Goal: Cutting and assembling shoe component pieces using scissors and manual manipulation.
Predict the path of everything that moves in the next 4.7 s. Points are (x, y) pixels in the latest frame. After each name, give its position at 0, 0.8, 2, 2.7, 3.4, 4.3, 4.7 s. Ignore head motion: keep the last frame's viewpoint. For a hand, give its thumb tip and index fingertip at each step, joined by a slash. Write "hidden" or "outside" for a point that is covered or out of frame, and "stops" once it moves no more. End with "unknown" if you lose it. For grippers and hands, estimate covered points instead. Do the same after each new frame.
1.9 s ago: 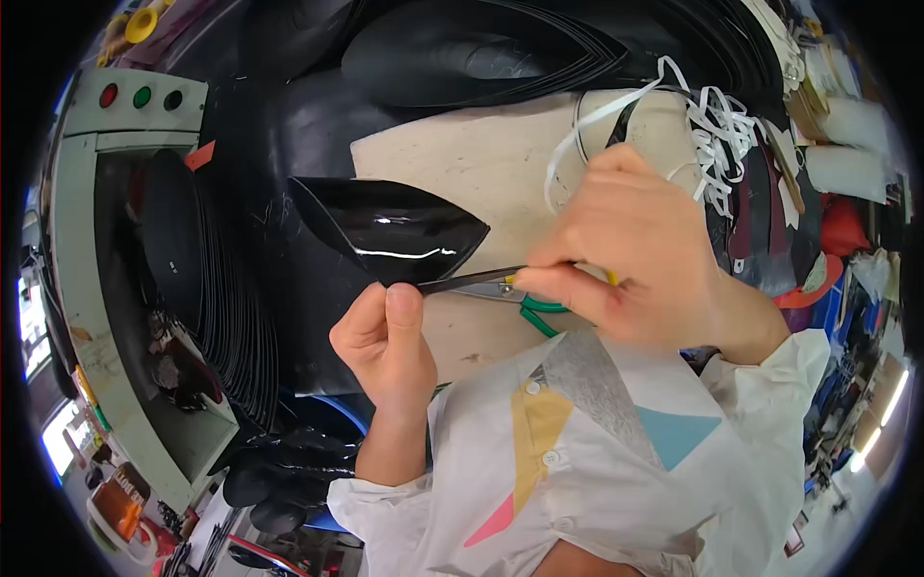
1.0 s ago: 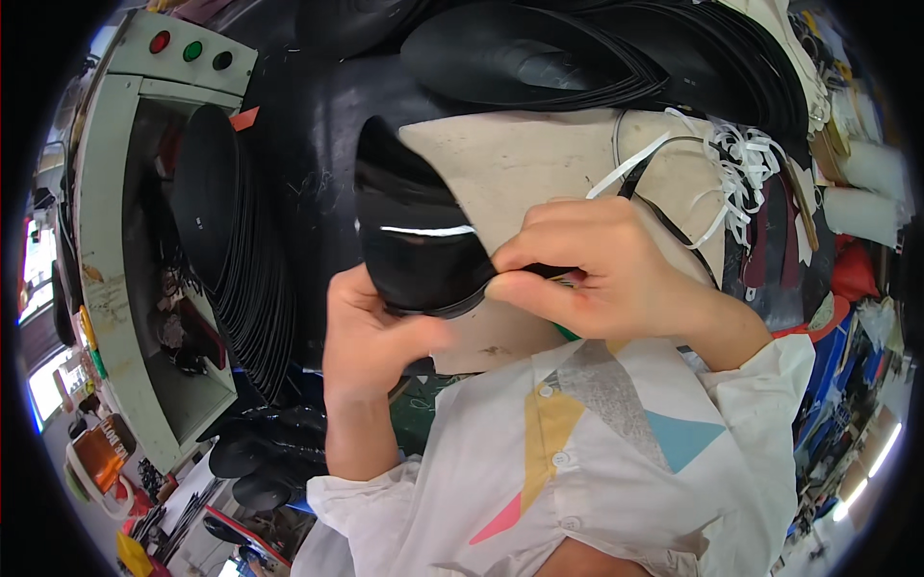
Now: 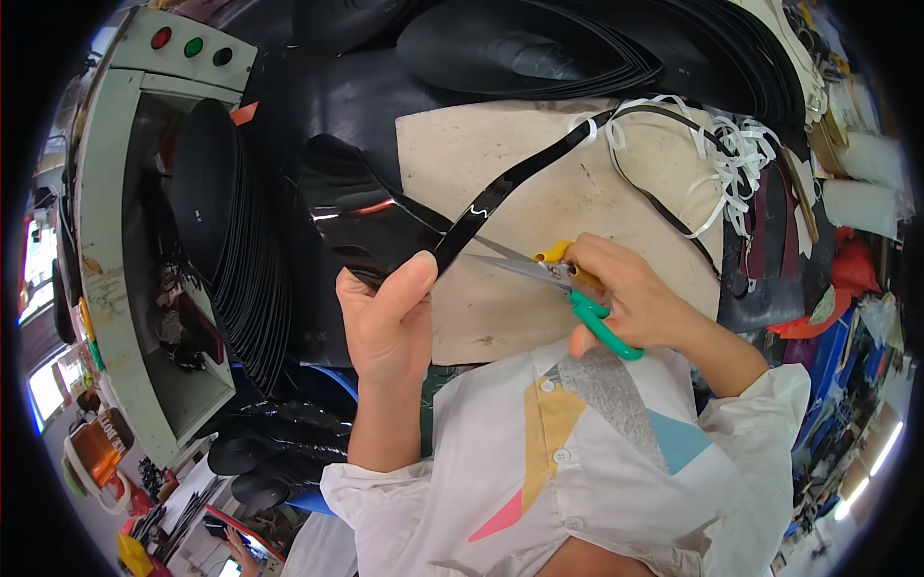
scissors with yellow and green handles: (563, 280) (545, 272) (565, 267) stops
long glossy black trim strip: (513, 179) (542, 175) (647, 186) (657, 167) (521, 207) (510, 240) (510, 267)
glossy black shoe upper: (361, 216) (146, 170) (202, 173) stops
glossy black shoe upper: (513, 50) (513, 50) (468, 55) (454, 37) (469, 137) (458, 164) (464, 188)
left hand: (406, 269)/(399, 220) (220, 202)/(201, 201) (570, 82)/(527, 91) (490, 67)/(492, 74) (518, 215)/(533, 214) (459, 230)/(434, 292) (420, 270)/(444, 285)
right hand: (561, 352)/(579, 280) (575, 300)/(592, 270) (538, 245)/(530, 233) (654, 150)/(650, 122) (552, 198)/(565, 192) (575, 257)/(594, 234) (566, 264)/(596, 248)

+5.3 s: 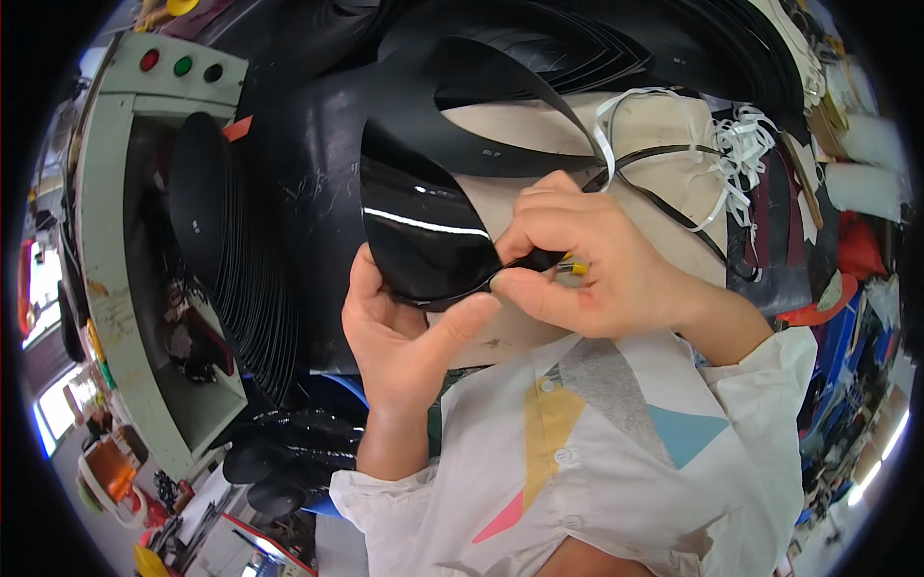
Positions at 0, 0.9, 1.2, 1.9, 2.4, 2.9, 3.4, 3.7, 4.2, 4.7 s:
scissors with yellow and green handles: (575, 268) (558, 269) (566, 295) (565, 289) (531, 304) (562, 296) stops
long glossy black trim strip: (541, 260) (489, 191) (500, 203) (513, 190) (496, 229) (680, 215) (593, 210) (607, 209) (559, 221) (612, 222)
glossy black shoe upper: (422, 228) (350, 257) (369, 254) (372, 248) (197, 199) (196, 189) stops
glossy black shoe upper: (469, 108) (469, 108) (469, 108) (469, 108) (469, 108) (470, 107) (472, 160) (468, 182) (437, 192) (450, 214)
left hand: (450, 284)/(434, 235) (383, 302)/(373, 259) (389, 312)/(390, 249) (419, 293)/(411, 239) (224, 244)/(219, 256) (539, 176)/(511, 146) (535, 202)/(522, 229) (525, 239)/(544, 241) (488, 228)/(479, 277) (443, 268)/(451, 313)
right hand: (511, 289)/(520, 269) (600, 285)/(600, 262) (565, 367)/(580, 294) (552, 357)/(593, 292) (548, 305)/(531, 275) (677, 168)/(647, 161) (617, 214)/(625, 207) (557, 228)/(570, 221) (552, 240)/(570, 225) (569, 254)/(575, 236)

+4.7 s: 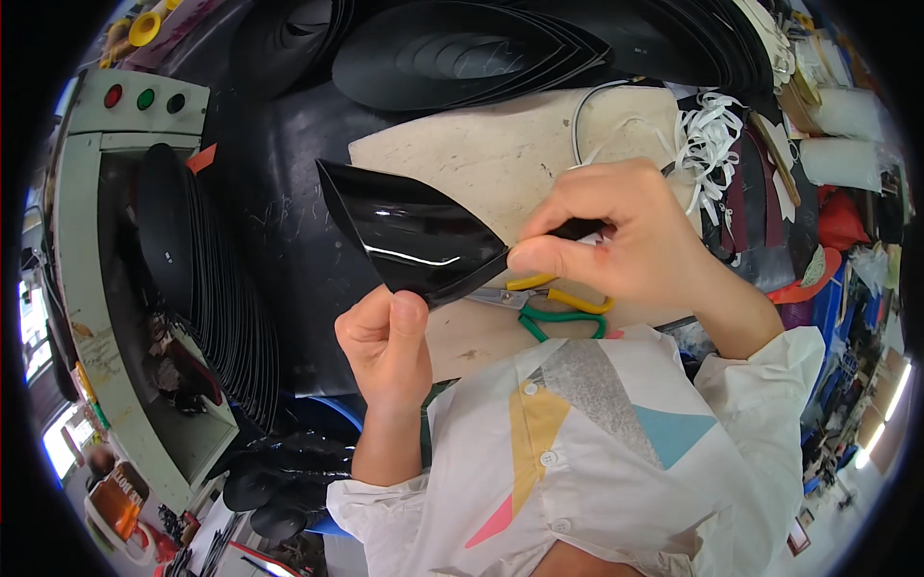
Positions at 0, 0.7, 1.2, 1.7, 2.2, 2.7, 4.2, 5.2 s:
scissors with yellow and green handles: (531, 303) (531, 303) (523, 296) (538, 275) (530, 284) (548, 273) (542, 288) (542, 288)
long glossy black trim strip: (572, 229) (512, 278) (477, 155) (470, 169) (467, 185) (451, 178) (554, 173) (536, 236)
glossy black shoe upper: (411, 231) (383, 257) (322, 233) (319, 245) (330, 251) (287, 257) (159, 217) (159, 217)
glossy black shoe upper: (455, 58) (455, 58) (455, 58) (455, 58) (455, 58) (455, 58) (447, 131) (426, 195)
left hand: (404, 290)/(419, 333) (433, 325)/(415, 282) (382, 265)/(365, 252) (346, 291)/(332, 236) (365, 303)/(357, 248) (322, 299)/(286, 261) (507, 182)/(500, 181) (480, 231)/(463, 285)
right hand: (531, 265)/(536, 245) (485, 304)/(485, 282) (583, 324)/(570, 295) (566, 303)/(575, 264) (529, 375)/(544, 285) (531, 328)/(561, 286) (590, 189)/(589, 168) (575, 253)/(593, 225)

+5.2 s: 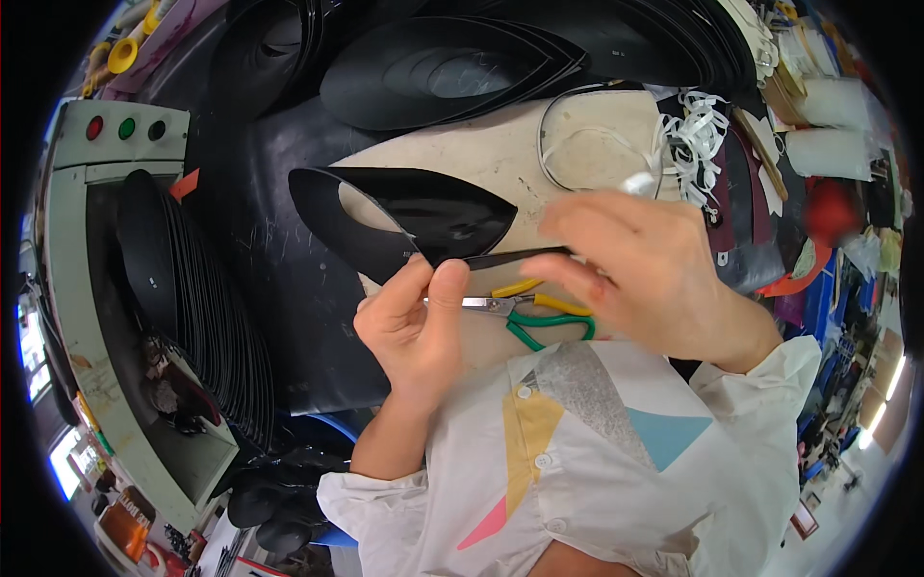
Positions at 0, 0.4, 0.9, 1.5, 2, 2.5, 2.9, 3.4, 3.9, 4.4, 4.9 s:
long glossy black trim strip: (513, 257) (492, 275) (514, 269) (469, 170) (485, 163) (495, 153) (500, 171) (550, 164) (560, 196) (522, 219) (558, 209)
glossy black shoe upper: (404, 216) (404, 238) (372, 238) (290, 271) (313, 263) (323, 262) (133, 237) (147, 237) stops
glossy black shoe upper: (440, 72) (440, 72) (440, 72) (440, 72) (440, 72) (440, 72) (440, 72) (440, 72) (427, 75) (449, 166) (420, 187)
left hand: (455, 256)/(442, 309) (391, 304)/(406, 338) (417, 310)/(391, 263) (343, 292)/(322, 270) (342, 316)/(326, 264) (356, 311)/(340, 262) (192, 275)/(160, 268) (232, 180)/(215, 164) (527, 61)/(517, 86) (511, 237)/(525, 213) (485, 218)/(473, 273)
right hand: (551, 275)/(567, 247) (528, 281)/(540, 260) (472, 304)/(477, 286) (623, 246)/(617, 230) (542, 354)/(544, 292) (518, 389)/(531, 295) (533, 322)/(546, 285) (460, 268)/(431, 260) (589, 215)/(589, 185) (555, 222)/(564, 210) (547, 227)/(567, 206)

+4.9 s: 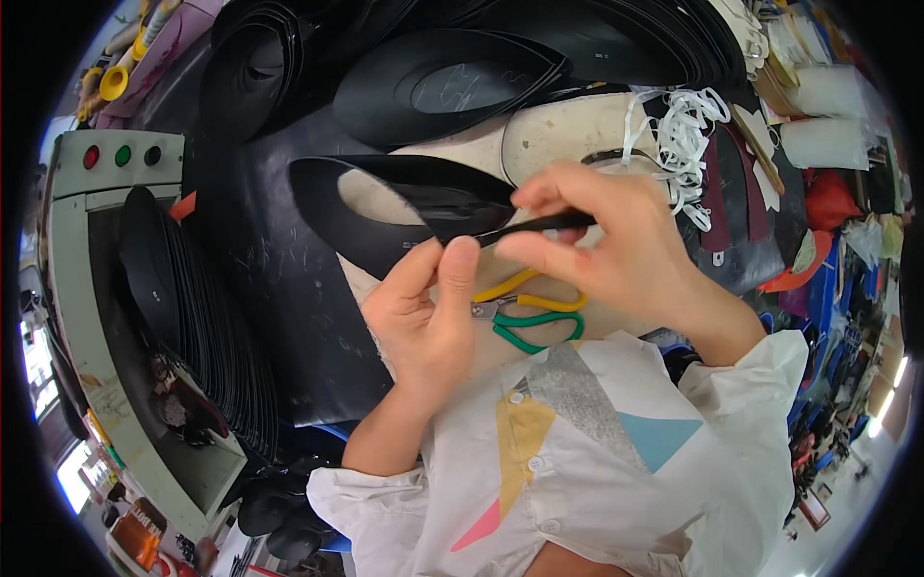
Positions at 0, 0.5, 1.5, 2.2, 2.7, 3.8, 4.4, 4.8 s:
scissors with yellow and green handles: (508, 309) (508, 309) (508, 309) (544, 294) (520, 309) stops
long glossy black trim strip: (537, 224) (473, 279) (509, 289) (467, 220) (470, 210) (553, 191) (565, 218) (575, 196)
glossy black shoe upper: (401, 209) (384, 226) (359, 264) (312, 287) (328, 283) (148, 251) stops
glossy black shoe upper: (445, 87) (445, 87) (445, 87) (445, 87) (445, 87) (445, 87) (441, 80) (475, 80)
left hand: (461, 240)/(453, 293) (386, 284)/(397, 333) (387, 342)/(372, 280) (345, 325)/(336, 282) (373, 321)/(359, 280) (201, 223)/(188, 213) (547, 100)/(523, 108) (476, 115)/(477, 124)
right hand: (524, 245)/(543, 223) (509, 295)/(546, 269) (456, 331)/(467, 307) (546, 343)/(552, 293) (517, 398)/(541, 311) (456, 290)/(445, 272) (576, 226)/(580, 200) (599, 204)/(602, 192)

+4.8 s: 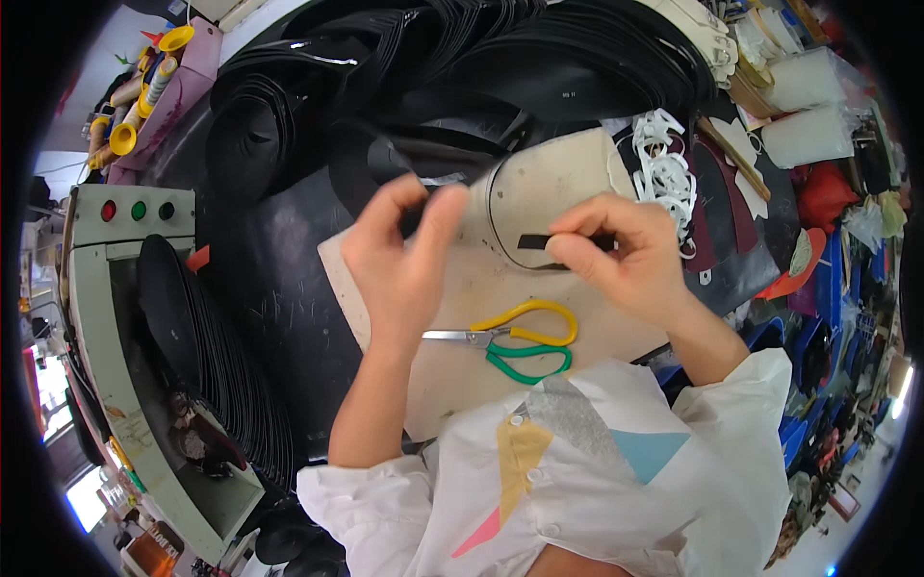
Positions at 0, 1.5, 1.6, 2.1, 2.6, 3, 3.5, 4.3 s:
long glossy black trim strip: (537, 242) (468, 335) (531, 293) (465, 339) (425, 331) (498, 270) (549, 257) (405, 251)
glossy black shoe upper: (411, 170) (393, 301) (395, 304) (360, 313) (335, 331) (339, 333) (342, 328) (310, 310)
left hand: (435, 182)/(439, 189) (399, 364)/(411, 359) (393, 370)/(410, 367) (399, 379)/(378, 338) (383, 386)/(346, 347) (392, 376)/(354, 328) (421, 369)/(384, 343) (342, 339)/(322, 300)
right hand: (552, 251)/(554, 239) (503, 334)/(515, 315) (495, 328)/(502, 310) (441, 371)/(451, 350) (471, 335)/(440, 343) (443, 342)/(430, 328) (449, 331)/(448, 332) (546, 365)/(532, 345)

